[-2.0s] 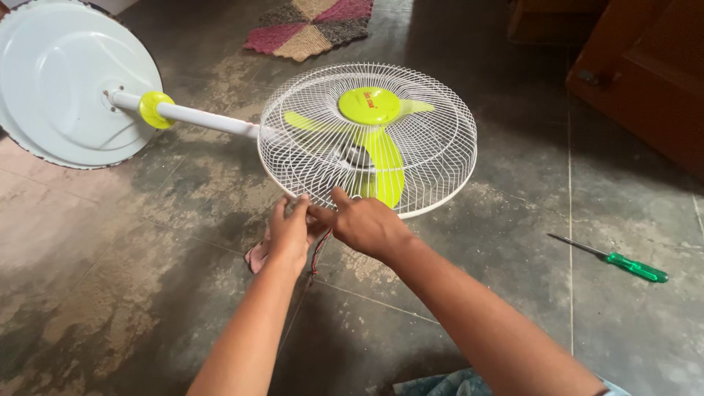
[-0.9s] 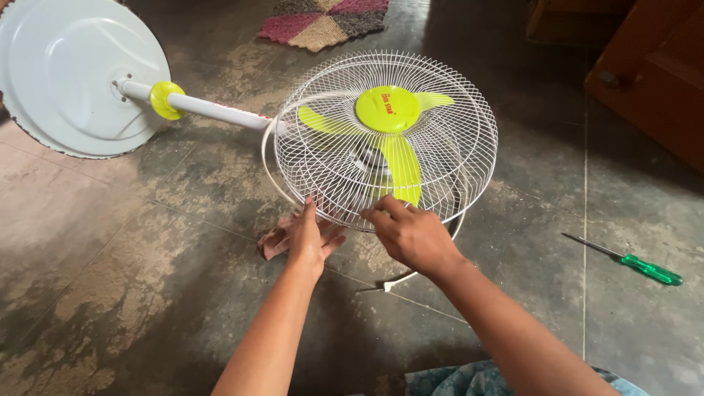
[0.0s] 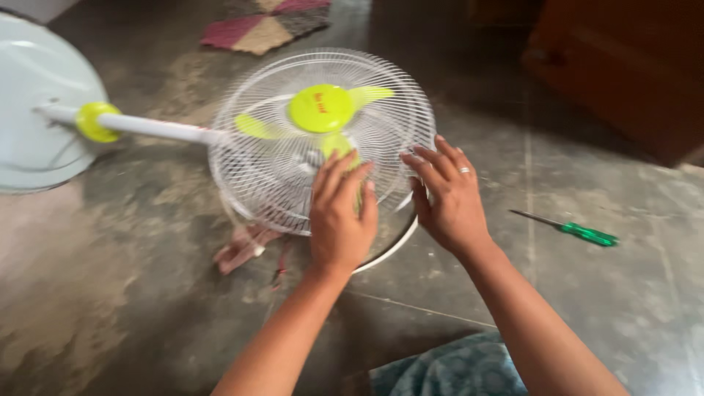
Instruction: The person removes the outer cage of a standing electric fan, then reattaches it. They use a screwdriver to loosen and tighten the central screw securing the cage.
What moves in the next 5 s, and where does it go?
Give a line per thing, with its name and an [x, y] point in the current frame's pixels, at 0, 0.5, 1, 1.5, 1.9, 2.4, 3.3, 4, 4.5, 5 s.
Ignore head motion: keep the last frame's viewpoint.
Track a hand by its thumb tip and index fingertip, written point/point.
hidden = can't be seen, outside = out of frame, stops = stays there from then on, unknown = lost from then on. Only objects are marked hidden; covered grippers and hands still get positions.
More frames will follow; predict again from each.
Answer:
pink cloth rag: [242, 249] [242, 249] [242, 249] [242, 249] [242, 244] [225, 279] [206, 260] stops
green-handled screwdriver: [570, 229] [594, 239] [476, 221] [497, 227] stops
left hand: [367, 188]/[367, 168] [469, 221]/[474, 206] [430, 228]/[437, 216] [254, 267]/[261, 257] [212, 266]/[213, 248] [212, 265]/[209, 260] [200, 257]/[183, 234] [179, 256]/[170, 240] [178, 257]/[172, 242] [238, 241]/[233, 227]
right hand: [416, 182]/[406, 158] [546, 223]/[543, 221] [429, 236]/[427, 225] [293, 279]/[279, 259] [275, 259]/[269, 233] [241, 250]/[239, 244] [283, 227]/[263, 210] [233, 258]/[212, 229] [252, 256]/[220, 245] [369, 168]/[359, 151]

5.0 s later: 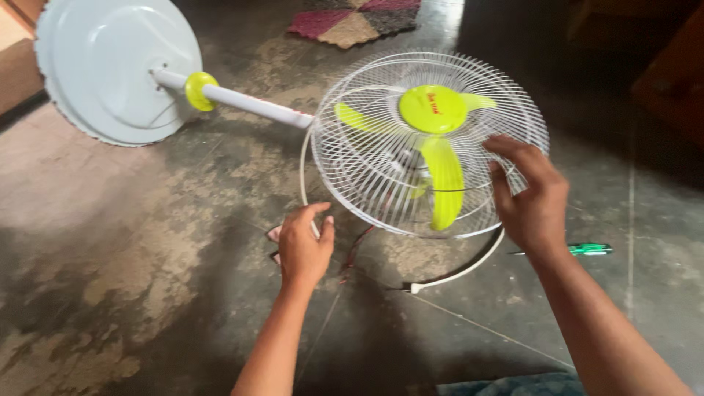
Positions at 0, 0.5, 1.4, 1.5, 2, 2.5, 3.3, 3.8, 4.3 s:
white plastic cage rim ring: [303, 165] [301, 171] [485, 257] [488, 258] [436, 24] [416, 49] [425, 46] stops
left hand: [330, 222]/[325, 208] [322, 226]/[311, 209] [321, 199]/[321, 193] [326, 197]/[321, 188] [312, 185]/[309, 176] [307, 185]/[305, 177] [307, 187]/[305, 180] [308, 190]/[308, 182] [307, 192]/[308, 185]
right hand: [495, 168]/[489, 149] [515, 214]/[519, 208] [524, 210]/[523, 198] [532, 202]/[531, 192] [558, 188]/[561, 174] [559, 187]/[559, 173] [564, 186]/[567, 175] [563, 186]/[563, 174] [562, 186]/[562, 172]

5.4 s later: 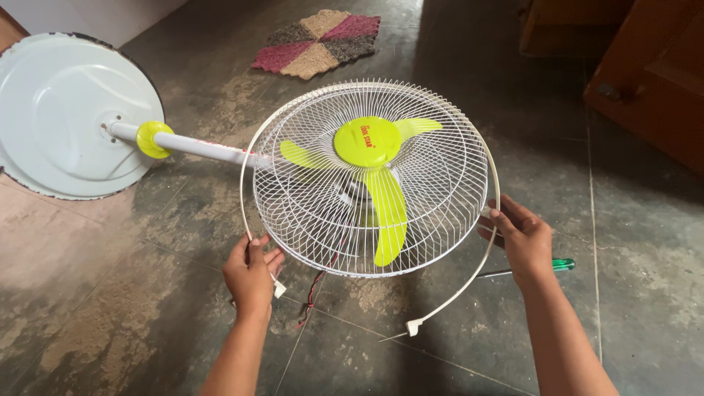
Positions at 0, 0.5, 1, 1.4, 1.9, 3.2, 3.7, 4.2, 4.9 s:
white plastic cage rim ring: [363, 85] [361, 108] [356, 88] [351, 95] [346, 88] [360, 92] [358, 93] [346, 94] [319, 104]
white and green pedestal fan: [368, 178] [368, 178] [368, 178] [368, 178] [368, 178] [368, 178] [369, 184] [368, 172] [347, 166]
left hand: [256, 242]/[257, 234] [260, 242]/[259, 232] [257, 242]/[259, 233] [253, 248]/[256, 239] [248, 255]/[251, 244] [296, 256]/[292, 244] [289, 253]/[295, 247] [291, 227]/[294, 227] [253, 213]/[255, 211]
right hand: [496, 210]/[497, 196] [487, 213]/[492, 199] [490, 214]/[490, 202] [492, 215]/[492, 201] [493, 215]/[493, 203] [486, 215]/[490, 201] [484, 215]/[487, 204] [457, 203]/[488, 185] [427, 213]/[456, 178]

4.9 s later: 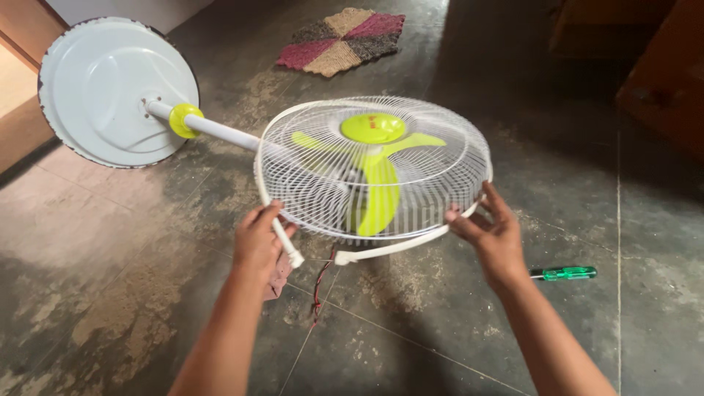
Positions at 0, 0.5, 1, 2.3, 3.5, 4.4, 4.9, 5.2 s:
white plastic cage rim ring: [347, 102] [326, 106] [332, 101] [396, 96] [417, 104] [409, 97] [404, 107] [407, 90]
white and green pedestal fan: [373, 165] [356, 172] [356, 184] [404, 196] [412, 208] [403, 206] stops
left hand: [277, 207]/[279, 206] [256, 206]/[260, 206] [262, 239]/[267, 240] [306, 250]/[310, 247] [311, 266]/[317, 269] [271, 248]/[274, 250] [275, 212]/[275, 220] [279, 209]/[279, 210]
right hand: [450, 216]/[483, 182] [432, 228]/[464, 191] [448, 227]/[472, 207] [538, 214]/[517, 211] [551, 241]/[535, 242] [552, 229]/[568, 211] [556, 221]/[555, 212] [557, 216]/[555, 207]

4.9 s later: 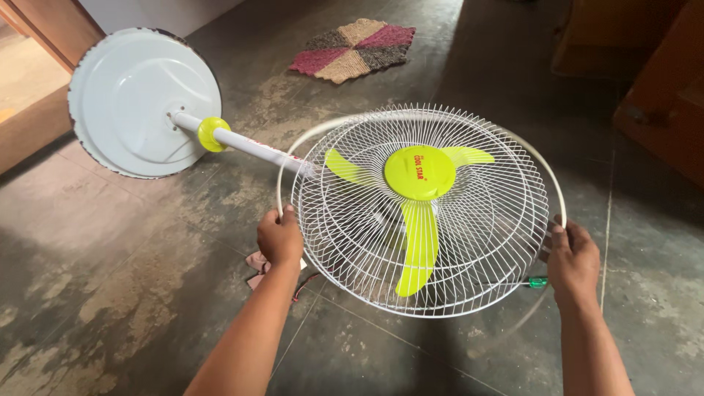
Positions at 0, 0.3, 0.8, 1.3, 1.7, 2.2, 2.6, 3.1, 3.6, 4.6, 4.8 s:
white plastic cage rim ring: [418, 113] [422, 96] [424, 84] [426, 62] [417, 64] [420, 101] [428, 50] outside [429, 22] [428, 26] [426, 38]
left hand: [291, 207]/[290, 215] [295, 204]/[294, 206] [294, 211]/[294, 211] [308, 208]/[304, 200] [310, 205]/[304, 198] [309, 203]/[302, 197] [321, 194]/[318, 192] [314, 198]/[314, 193] [300, 201]/[300, 194] stops
right hand: [557, 226]/[556, 218] [558, 222]/[556, 213] [562, 224]/[561, 212] [555, 221]/[559, 208] [546, 226]/[549, 212] stops

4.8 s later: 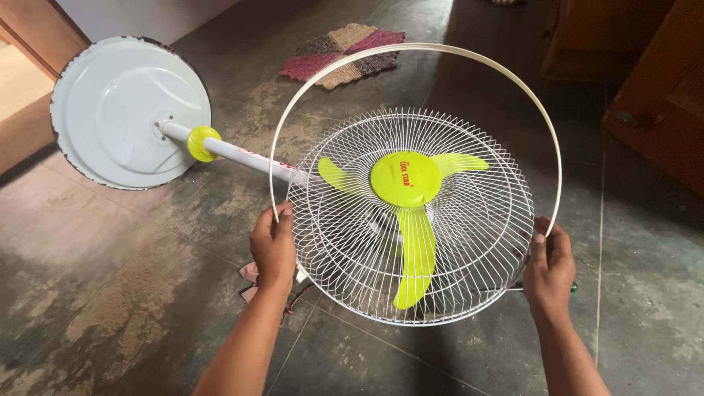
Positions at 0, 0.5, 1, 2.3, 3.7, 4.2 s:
white plastic cage rim ring: [418, 46] [417, 71] [410, 87] [501, 78] [122, 315] [113, 261]
pink cloth rag: [249, 282] [249, 282] [249, 282] [249, 282] [216, 200] [234, 247]
left hand: [288, 212]/[290, 205] [284, 213]/[285, 206] [274, 216]/[274, 209] [339, 240]/[348, 228] [204, 272]/[189, 266] [203, 254]/[236, 258]
right hand: [539, 234]/[541, 221] [542, 235]/[544, 220] [568, 227]/[577, 211] [464, 206]/[475, 183] [244, 183]/[249, 180] [236, 279]/[230, 267]

